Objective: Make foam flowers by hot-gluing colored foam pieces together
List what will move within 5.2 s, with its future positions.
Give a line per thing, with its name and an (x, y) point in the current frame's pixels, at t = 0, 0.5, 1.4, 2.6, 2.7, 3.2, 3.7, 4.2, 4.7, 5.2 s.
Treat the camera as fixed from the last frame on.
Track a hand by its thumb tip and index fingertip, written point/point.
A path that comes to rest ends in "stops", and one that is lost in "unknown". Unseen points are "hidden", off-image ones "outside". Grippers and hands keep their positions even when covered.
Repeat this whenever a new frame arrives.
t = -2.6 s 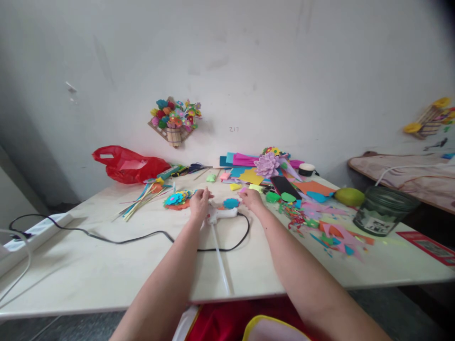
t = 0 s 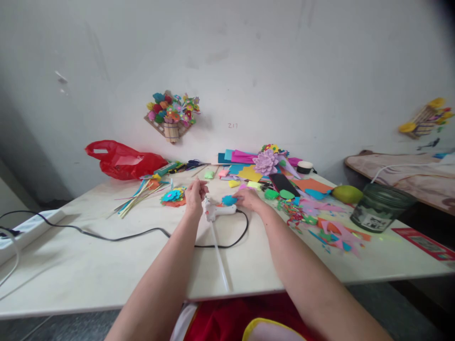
blue foam flower cutout: (229, 200) (228, 199) (229, 199) (216, 189) (216, 186) (222, 192) (218, 190) (216, 187) (194, 180) (196, 180)
left hand: (199, 178)/(206, 183) (202, 177)/(208, 185) (204, 179)/(211, 187) (215, 185)/(216, 194) (215, 186)/(217, 194) (223, 190)/(220, 198) (213, 184)/(216, 194) (217, 186)/(214, 191) (195, 179)/(192, 183) (197, 179)/(195, 182)
right hand: (236, 203)/(232, 197) (237, 202)/(233, 200) (236, 198)/(233, 199) (225, 189)/(220, 190) (224, 188)/(220, 184) (225, 186)/(227, 192) (228, 193)/(219, 189) (226, 195)/(217, 189) (219, 213)/(214, 202) (220, 212)/(216, 204)

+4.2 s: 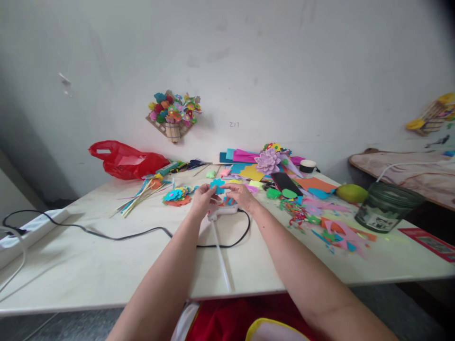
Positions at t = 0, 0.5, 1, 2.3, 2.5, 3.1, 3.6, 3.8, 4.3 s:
white hot glue gun: (217, 211) (217, 211) (213, 208) (238, 181) stops
blue foam flower cutout: (217, 187) (195, 179) (197, 179) (213, 187) stops
left hand: (218, 186)/(216, 190) (197, 179)/(193, 183) (198, 179)/(196, 182) (214, 190)/(211, 189) stops
right hand: (227, 195)/(218, 188) (220, 212)/(216, 202) (221, 212)/(218, 203) (231, 190)/(238, 195) (230, 191)/(237, 195) stops

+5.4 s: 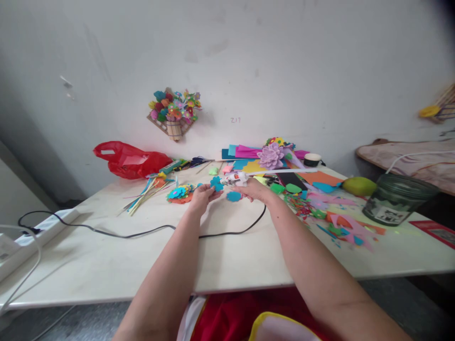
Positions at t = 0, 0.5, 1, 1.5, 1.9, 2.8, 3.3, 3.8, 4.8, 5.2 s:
white hot glue gun: (238, 179) (238, 179) (240, 177) (236, 178) (219, 199) (220, 204) stops
blue foam flower cutout: (217, 184) (216, 184) (213, 181) (206, 175) (205, 173) (216, 179) (217, 181) (222, 184) (224, 188) (224, 188)
small pink foam piece: hidden hidden hidden hidden hidden (248, 184) (246, 183) (232, 175) (226, 184) (226, 184)
left hand: (217, 187)/(215, 188) (216, 187)/(214, 187) (213, 185)/(212, 185) (205, 180)/(203, 182) (205, 179)/(203, 180) (215, 183)/(212, 184) (216, 183)/(215, 185) (221, 187)/(220, 187) (223, 188)/(224, 188) (223, 189)/(224, 188)
right hand: (231, 190)/(236, 191) (231, 190)/(237, 191) (233, 187)/(239, 190) (230, 189)/(235, 187) (224, 205)/(222, 198) (248, 190)/(248, 190) (246, 184)/(246, 184) (233, 179)/(232, 179) (227, 184)/(225, 183) (227, 185)/(224, 183)

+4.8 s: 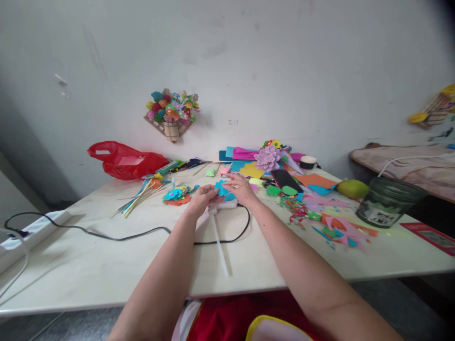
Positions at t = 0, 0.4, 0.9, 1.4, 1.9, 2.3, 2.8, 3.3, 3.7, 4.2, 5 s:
right hand: (224, 185)/(222, 185) (224, 187)/(221, 185) (226, 181)/(227, 189) (224, 188)/(228, 192) stops

